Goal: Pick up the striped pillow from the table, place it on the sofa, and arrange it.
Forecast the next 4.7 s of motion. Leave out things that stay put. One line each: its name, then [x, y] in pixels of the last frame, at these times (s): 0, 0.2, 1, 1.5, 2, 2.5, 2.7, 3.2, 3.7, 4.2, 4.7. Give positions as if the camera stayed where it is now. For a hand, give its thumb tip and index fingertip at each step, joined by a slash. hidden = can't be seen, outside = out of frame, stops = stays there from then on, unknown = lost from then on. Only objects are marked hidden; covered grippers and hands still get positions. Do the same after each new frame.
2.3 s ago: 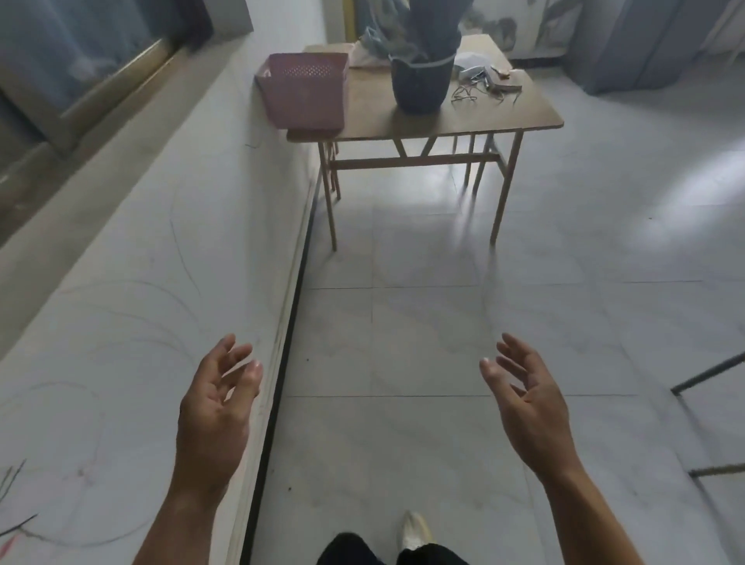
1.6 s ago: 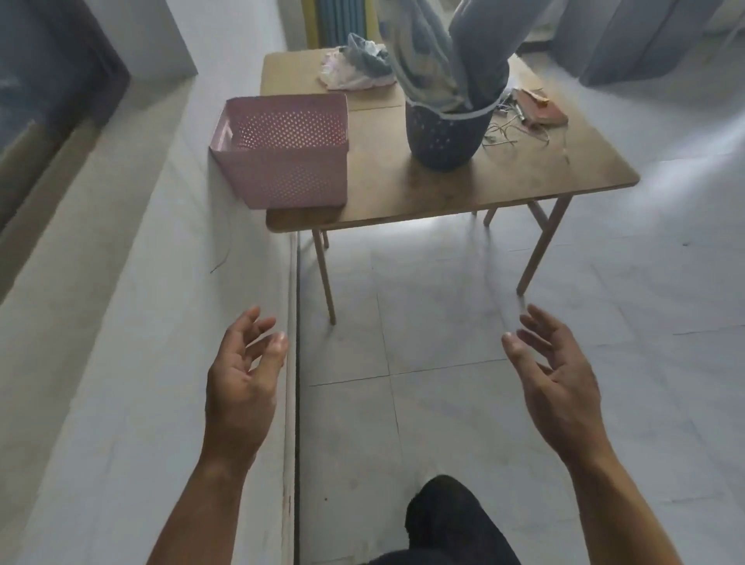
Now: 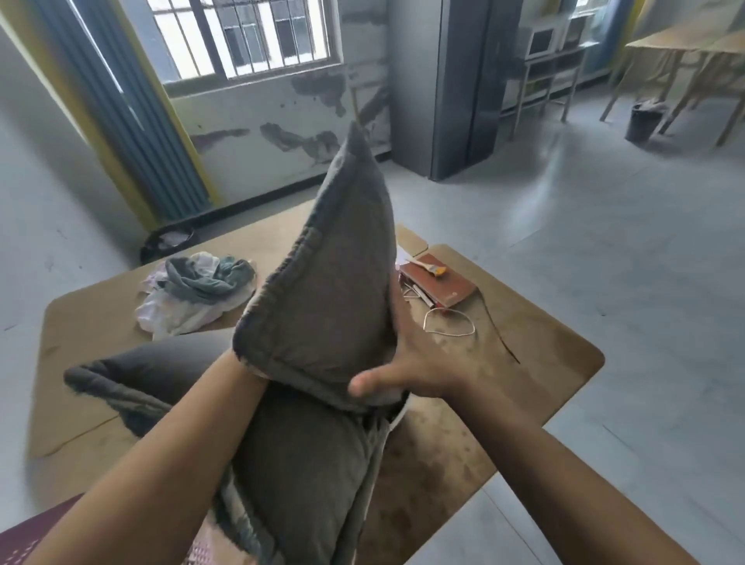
zigzag striped pillow with grey back: [332, 297] [362, 274] [347, 230] [520, 156] hidden hidden hidden hidden hidden hidden hidden
right hand: [342, 391]/[377, 260] [343, 354]/[409, 247] [360, 265]/[385, 247] [547, 108]/[562, 84] unknown

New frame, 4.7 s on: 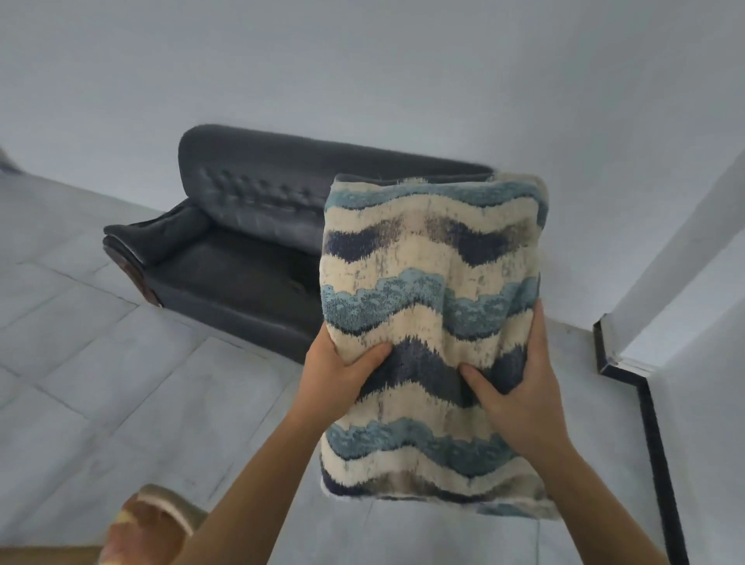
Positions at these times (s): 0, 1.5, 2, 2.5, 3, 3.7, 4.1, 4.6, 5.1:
zigzag striped pillow with grey back: [433, 347] [309, 195] [324, 226] [329, 237] [331, 235] [336, 243] [335, 241] [336, 249] [338, 246]
left hand: [387, 344]/[362, 308] [282, 194]/[289, 193] [306, 225]/[308, 214] [307, 227]/[304, 229] [305, 227]/[303, 231] [326, 234]/[327, 225] [313, 244]/[297, 236] [313, 254]/[298, 255] [313, 252]/[301, 248]
right hand: [459, 365]/[535, 293] [338, 207]/[342, 202] [344, 241]/[360, 232] [353, 251]/[353, 254] [364, 248]/[366, 253] [331, 249]/[345, 239] [346, 262]/[370, 263] [349, 260]/[376, 263] [360, 258]/[380, 258]

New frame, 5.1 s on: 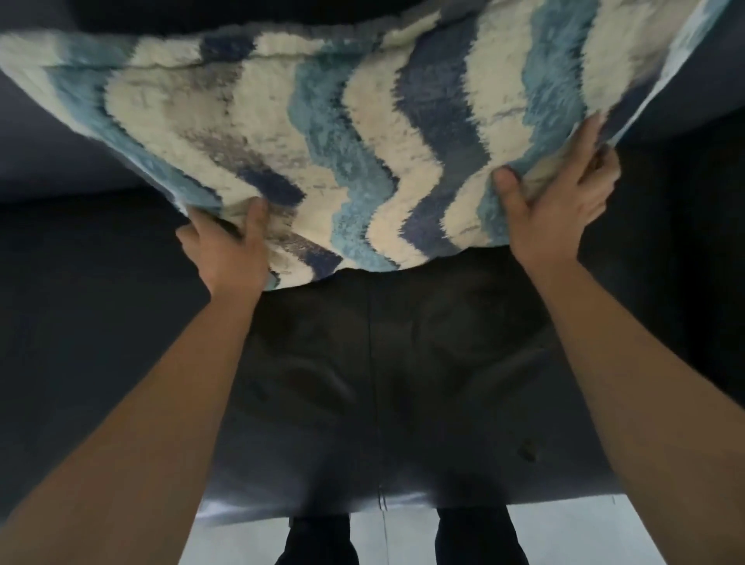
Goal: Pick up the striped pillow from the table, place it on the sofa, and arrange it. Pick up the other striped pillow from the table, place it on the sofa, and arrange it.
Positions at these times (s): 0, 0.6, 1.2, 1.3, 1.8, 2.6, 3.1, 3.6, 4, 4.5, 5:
zigzag striped pillow with grey back: [378, 146] [388, 116] [378, 143] [380, 148] [407, 162] [407, 162] [407, 162] hidden hidden hidden hidden
left hand: [259, 202]/[191, 199] [334, 117]/[304, 32] [329, 242]/[294, 175] [331, 243]/[284, 178] [289, 291]/[255, 253] unknown
right hand: [499, 160]/[592, 125] [439, 148]/[522, 63] [431, 248]/[435, 177] [433, 242]/[488, 162] [473, 289]/[500, 243] unknown

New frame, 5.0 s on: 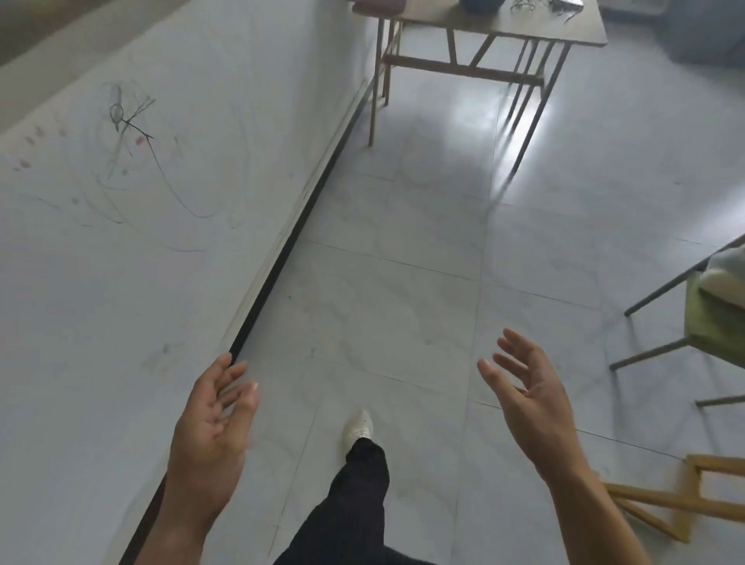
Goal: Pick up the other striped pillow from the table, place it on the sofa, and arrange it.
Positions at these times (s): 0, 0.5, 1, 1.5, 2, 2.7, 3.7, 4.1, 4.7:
left hand: [252, 384]/[233, 349] [376, 78]/[366, 69] outside outside outside outside outside outside outside
right hand: [481, 366]/[502, 329] [504, 124]/[524, 111] outside outside outside outside outside outside outside

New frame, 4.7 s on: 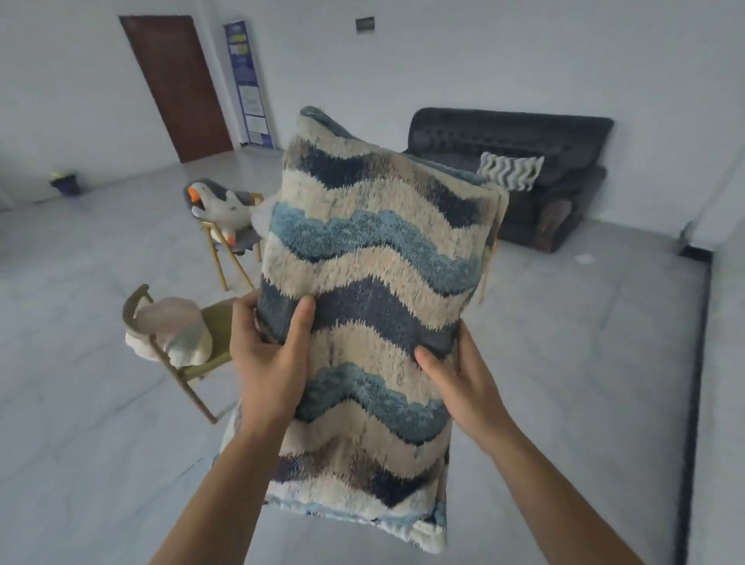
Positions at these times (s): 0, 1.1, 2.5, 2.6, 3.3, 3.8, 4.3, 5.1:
zigzag striped pillow with grey back: [367, 326] [573, 135] [482, 100] [474, 97] [444, 92] [438, 99] [438, 107] [443, 148]
left hand: [306, 301]/[283, 294] [550, 133]/[540, 129] [473, 104]/[465, 102] [466, 98]/[458, 99] [436, 95]/[430, 92] [431, 101]/[427, 100] [428, 109]/[427, 110] [434, 149]/[433, 147]
right hand: [418, 348]/[434, 305] [597, 145]/[612, 133] [492, 98]/[493, 93] [483, 96]/[486, 91] [451, 94]/[456, 86] [447, 98]/[454, 92] [444, 105]/[450, 98] [448, 150]/[451, 148]

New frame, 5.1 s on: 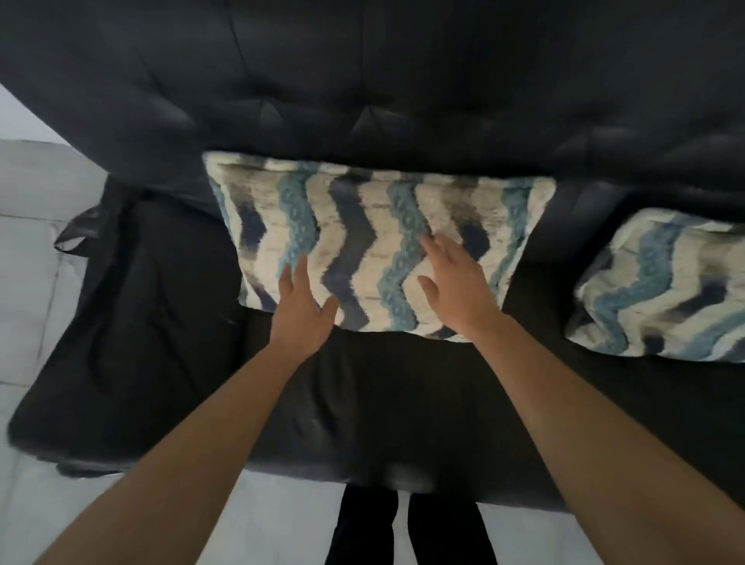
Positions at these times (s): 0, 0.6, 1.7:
zigzag striped pillow with grey back: [372, 247] [372, 256] [374, 230]
left hand: [334, 296]/[302, 255] [310, 235]/[314, 218] [340, 264]/[271, 257]
right hand: [425, 276]/[425, 234] [452, 258]/[484, 232] [407, 281]/[482, 255]

